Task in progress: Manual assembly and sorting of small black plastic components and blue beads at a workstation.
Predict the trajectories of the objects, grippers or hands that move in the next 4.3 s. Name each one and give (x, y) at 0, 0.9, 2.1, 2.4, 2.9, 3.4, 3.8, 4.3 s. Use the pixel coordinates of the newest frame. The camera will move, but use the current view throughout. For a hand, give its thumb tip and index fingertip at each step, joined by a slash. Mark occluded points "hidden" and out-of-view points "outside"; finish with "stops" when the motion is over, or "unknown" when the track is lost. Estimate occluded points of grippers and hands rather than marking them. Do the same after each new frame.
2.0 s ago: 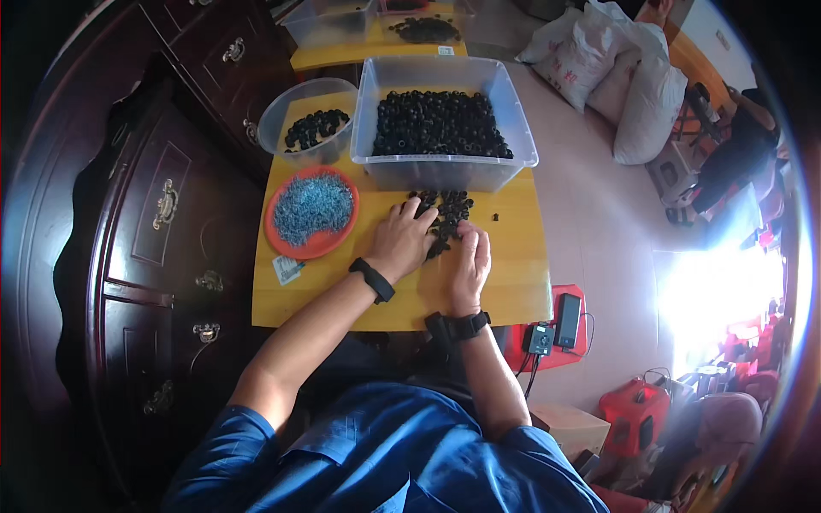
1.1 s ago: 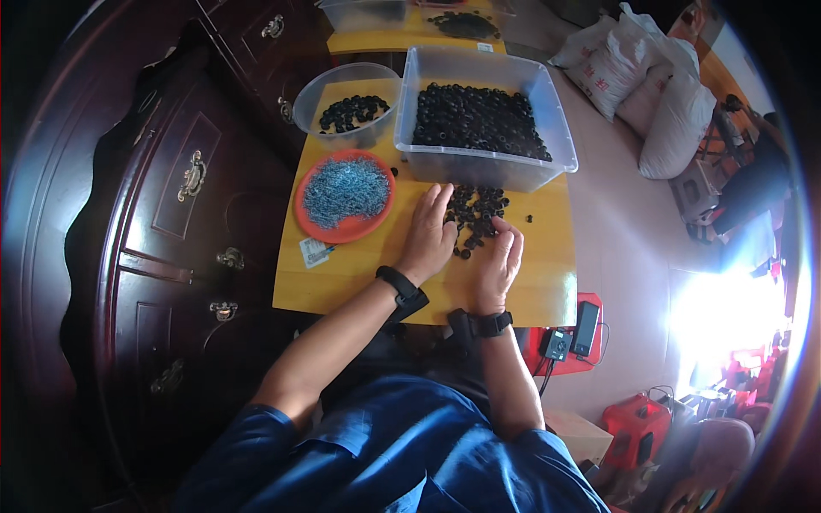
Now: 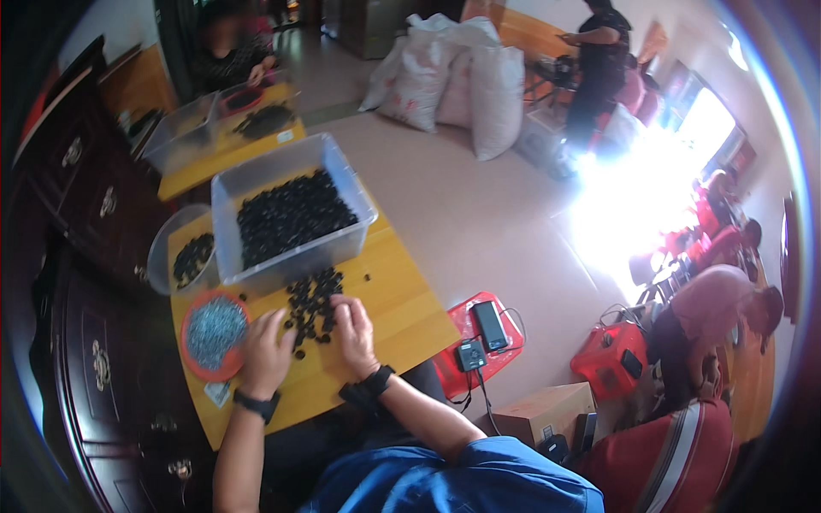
loose pile of black plastic rings: (313, 303) (327, 294) (330, 284) (329, 283) (319, 301) stops
left hand: (290, 334)/(282, 311) (238, 362)/(236, 352) (232, 363)/(233, 356) (242, 358)/(242, 350) (259, 346)/(255, 340) (245, 343)/(242, 340) (244, 347)/(245, 344) (244, 343)/(247, 345)
right hand: (341, 306)/(335, 302) (272, 336)/(262, 312) (304, 331)/(297, 300) (299, 324)/(298, 297) (330, 322)/(325, 308) (359, 323)/(357, 318) (343, 331)/(342, 322) (333, 336)/(335, 326)

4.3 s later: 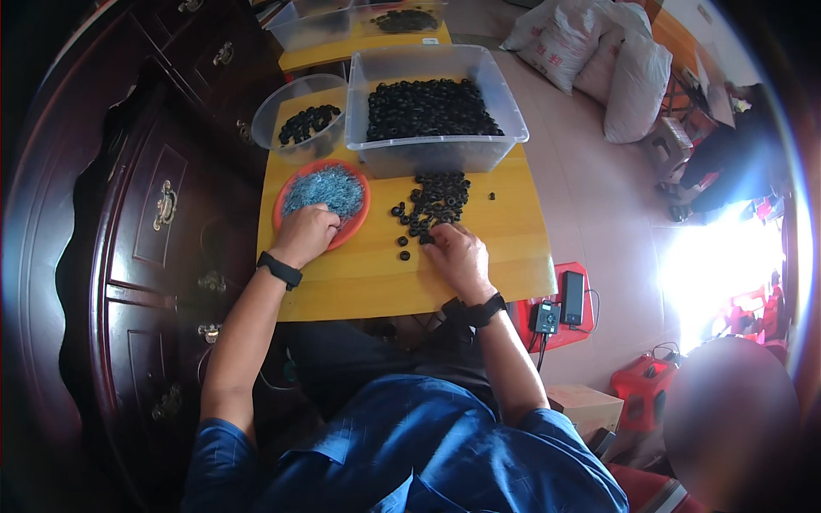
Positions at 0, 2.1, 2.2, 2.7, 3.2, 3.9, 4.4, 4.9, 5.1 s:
thin blue metal pin: hidden hidden hidden (339, 213) (345, 228) (368, 242) (385, 252) (408, 256) (407, 257)
left hand: (331, 225)/(333, 228) (319, 209)/(316, 210) (321, 206)/(318, 206) (340, 209)/(341, 213) (340, 226)/(340, 227) (325, 248)/(328, 247) (376, 254)/(380, 250) (403, 258)/(404, 254) (399, 264)/(400, 258)
right hand: (430, 245)/(435, 236) (438, 213)/(434, 202) (433, 199)/(425, 191) (366, 224)/(356, 240) (353, 230)/(348, 240) (347, 230)/(352, 225) (420, 251)/(410, 249) (427, 252)/(418, 251) (424, 258)/(415, 255)

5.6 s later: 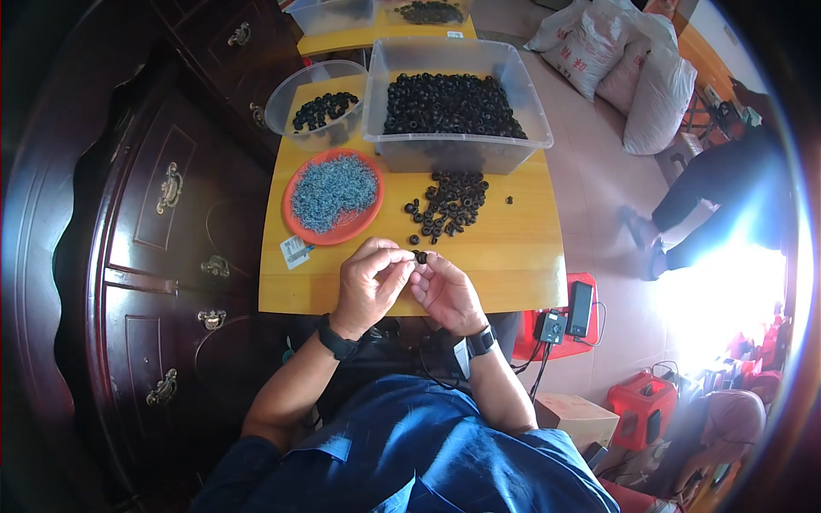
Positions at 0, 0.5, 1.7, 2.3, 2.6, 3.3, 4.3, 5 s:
small black plastic ring: (421, 256) (418, 269) (447, 252) (429, 244) (423, 245) (422, 248) (429, 250) (419, 259)
thin blue metal pin: (414, 258) hidden (435, 247) (416, 240) hidden hidden hidden hidden
left hand: (406, 263)/(409, 256) (415, 273)/(412, 264) (427, 247)/(431, 240) (413, 243)/(411, 236) (416, 249)/(415, 241) (407, 248)/(406, 242) (420, 254)/(420, 245) (418, 267)/(421, 251)
right hand: (435, 256)/(425, 256) (431, 267)/(424, 260) (460, 251)/(446, 243) (441, 243)/(429, 237) (434, 246)/(421, 238) (433, 250)/(424, 241) (439, 252)/(428, 241) (430, 257)/(420, 247)

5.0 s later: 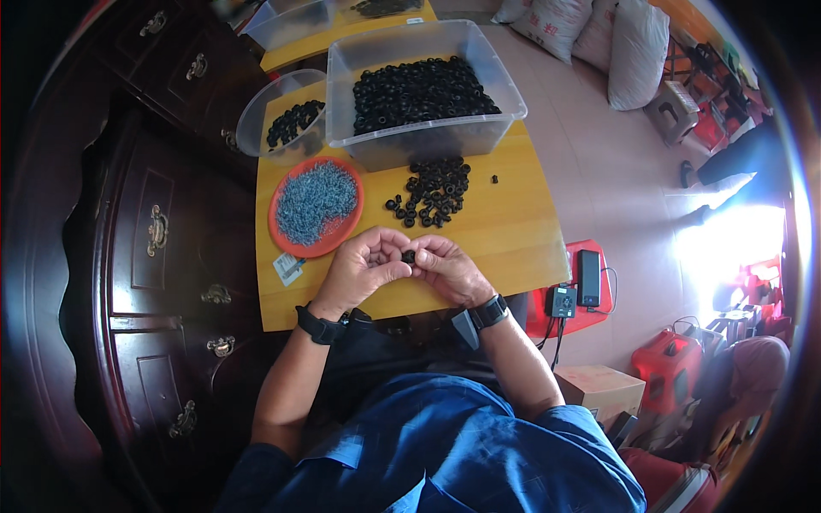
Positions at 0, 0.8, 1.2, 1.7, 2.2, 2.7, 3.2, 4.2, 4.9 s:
small black plastic ring: (408, 256) (405, 265) (404, 267) (412, 258) (405, 264) (408, 268) (401, 273) (405, 243) (404, 244)
left hand: (408, 265)/(409, 248) (401, 277)/(401, 263) (409, 275)/(404, 268) (417, 267)/(413, 259) (409, 273)/(404, 261) (414, 280)/(408, 267) (404, 287)/(404, 270) (409, 251)/(405, 240) (391, 254)/(389, 242)
right hand: (420, 252)/(408, 243) (414, 260)/(410, 253) (410, 263)/(410, 262) (419, 255)/(418, 254) (418, 254)/(418, 252) (416, 262)/(418, 258) (411, 271)/(414, 266) (454, 229)/(448, 231) (454, 191)/(461, 183)

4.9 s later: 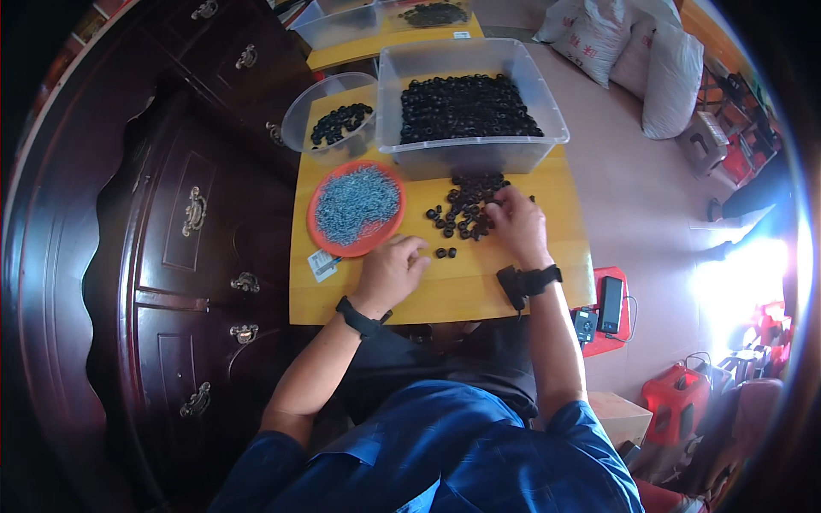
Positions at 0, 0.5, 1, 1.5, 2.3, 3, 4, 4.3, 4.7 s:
small black plastic ring: hidden (468, 264) (471, 261) (471, 260) (468, 268) hidden (450, 254) (445, 255) (444, 260)
thin blue metal pin: hidden hidden hidden hidden (385, 221) (432, 260) (442, 257) (440, 257) hidden
left hand: (425, 263)/(424, 250) (375, 226)/(377, 225) (371, 228)/(372, 229) (370, 227)/(373, 229) (381, 220)/(384, 218) (425, 266)/(429, 260) (434, 262)/(436, 255) stops
right hand: (491, 207)/(498, 201) (469, 265)/(463, 254) (479, 259)/(464, 251) (479, 259)/(464, 253) (475, 256)/(461, 258) (436, 255)/(428, 270) (469, 251)/(452, 247) (458, 252)/(441, 245) (457, 257)/(439, 246)

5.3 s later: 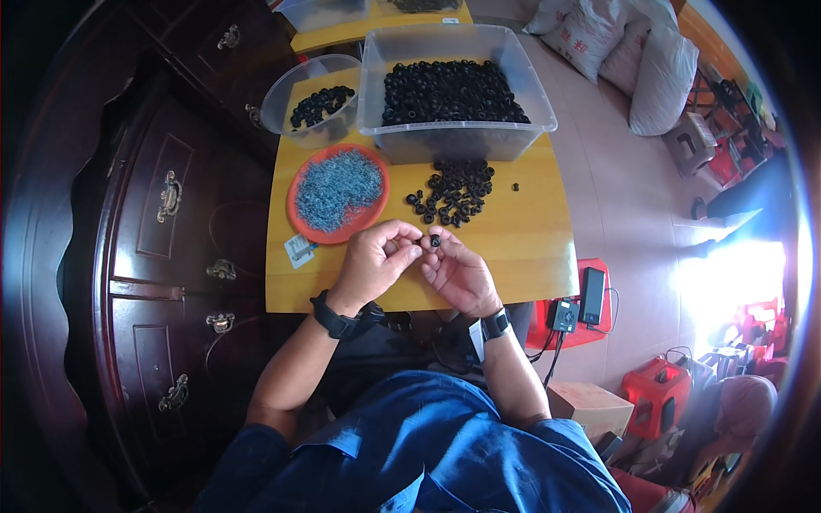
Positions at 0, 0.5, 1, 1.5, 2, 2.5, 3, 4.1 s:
small black plastic ring: (435, 240) (453, 235) (483, 235) (489, 244) (484, 244) (455, 241) (446, 244) (438, 260)
small black plastic ring: hidden hidden hidden hidden hidden (437, 232) (439, 242) (435, 263)
left hand: (419, 252)/(419, 241) (414, 247)/(413, 231) (440, 241)/(437, 225) (459, 231)/(457, 225) (454, 233)/(454, 231) (435, 235)/(438, 225) (435, 246)/(437, 236) (436, 277)/(446, 250)
right hand: (447, 241)/(433, 228) (462, 237)/(449, 223) (491, 239)/(486, 224) (504, 240)/(493, 235) (497, 244)/(486, 233) (469, 242)/(456, 232) (459, 243)/(447, 234) (450, 253)/(451, 242)

